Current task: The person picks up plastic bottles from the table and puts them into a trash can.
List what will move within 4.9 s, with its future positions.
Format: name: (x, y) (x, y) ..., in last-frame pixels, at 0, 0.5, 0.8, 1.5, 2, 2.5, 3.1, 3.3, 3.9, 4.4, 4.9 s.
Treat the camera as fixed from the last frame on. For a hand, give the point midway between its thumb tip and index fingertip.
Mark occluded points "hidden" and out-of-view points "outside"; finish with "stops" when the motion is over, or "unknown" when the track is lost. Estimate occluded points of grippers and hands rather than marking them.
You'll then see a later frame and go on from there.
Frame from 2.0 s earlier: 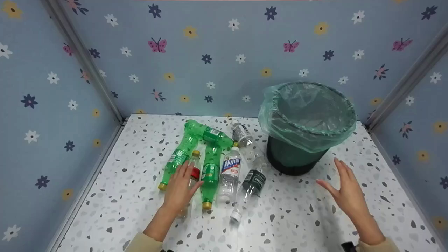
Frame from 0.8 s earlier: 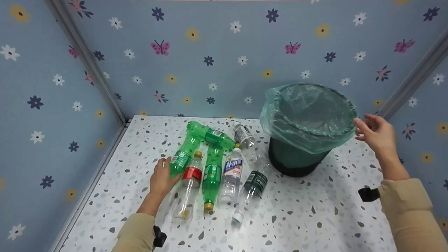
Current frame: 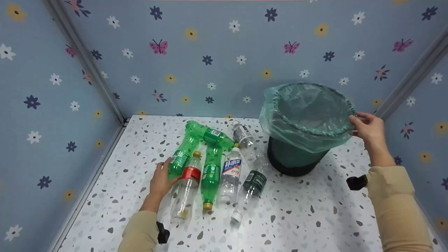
green plastic bottle with yellow cap: (181, 155) (181, 154) (180, 154) (176, 149) (188, 139) (213, 126) (256, 115) (271, 111) (295, 106) (300, 112) (302, 123)
left hand: (171, 164) (170, 164) (169, 164) (165, 158) (174, 148) (197, 136) (237, 123) (253, 116) (283, 106) (295, 104) (295, 99)

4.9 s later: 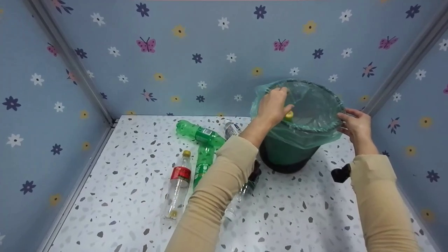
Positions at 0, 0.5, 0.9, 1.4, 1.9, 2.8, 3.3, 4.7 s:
green plastic bottle with yellow cap: (203, 165) (203, 165) (203, 165) (203, 165) (203, 165) (203, 173) (204, 169) (233, 130)
left hand: (286, 96) (268, 105) (241, 119) (216, 138) (202, 156) (199, 166) (199, 166) (223, 133)

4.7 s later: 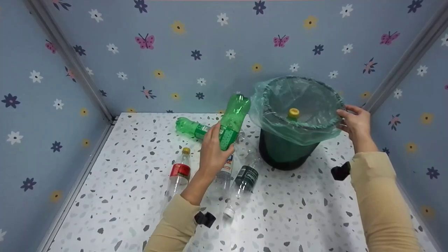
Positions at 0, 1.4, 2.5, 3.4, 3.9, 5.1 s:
green plastic bottle with yellow cap: (231, 127) (286, 87) (283, 106) stops
left hand: (222, 130) (285, 85) (286, 94) (249, 102) (215, 117) (173, 169)

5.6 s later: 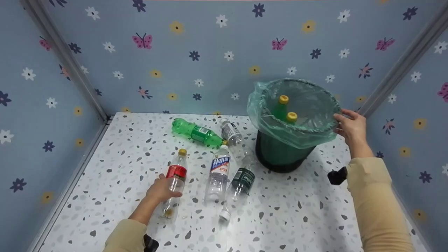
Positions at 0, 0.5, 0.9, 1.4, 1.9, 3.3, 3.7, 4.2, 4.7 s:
clear bottle with red label: (174, 183) (175, 183) (174, 183) (178, 173) (191, 164) (253, 112) (275, 101) (289, 97) (295, 98)
left hand: (168, 182) (172, 184) (166, 185) (168, 176) (180, 166) (239, 112) (263, 100) (278, 96) (286, 101)

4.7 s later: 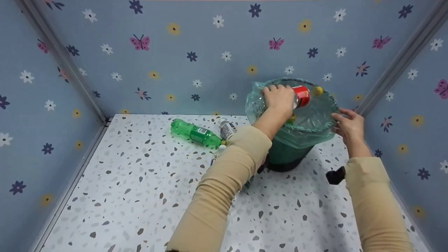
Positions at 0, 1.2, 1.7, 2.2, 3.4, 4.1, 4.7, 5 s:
clear bottle with red label: (293, 97) (311, 128) stops
clear bottle with white and blue label: (218, 153) (218, 153) (218, 153) (218, 153) (218, 171) (217, 171) (219, 166) (222, 159)
left hand: (284, 100) (282, 97) (266, 106) (240, 135) (216, 171) (210, 174) (211, 170) (214, 165)

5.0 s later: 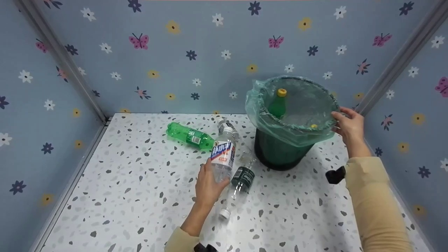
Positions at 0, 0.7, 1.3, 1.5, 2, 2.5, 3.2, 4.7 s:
clear bottle with white and blue label: (222, 158) (235, 140) (267, 118) (279, 108) (295, 91) (297, 94) (311, 115) (311, 115)
left hand: (214, 164) (225, 149) (255, 127) (266, 118) (285, 98) (293, 98) (293, 97) (246, 160)

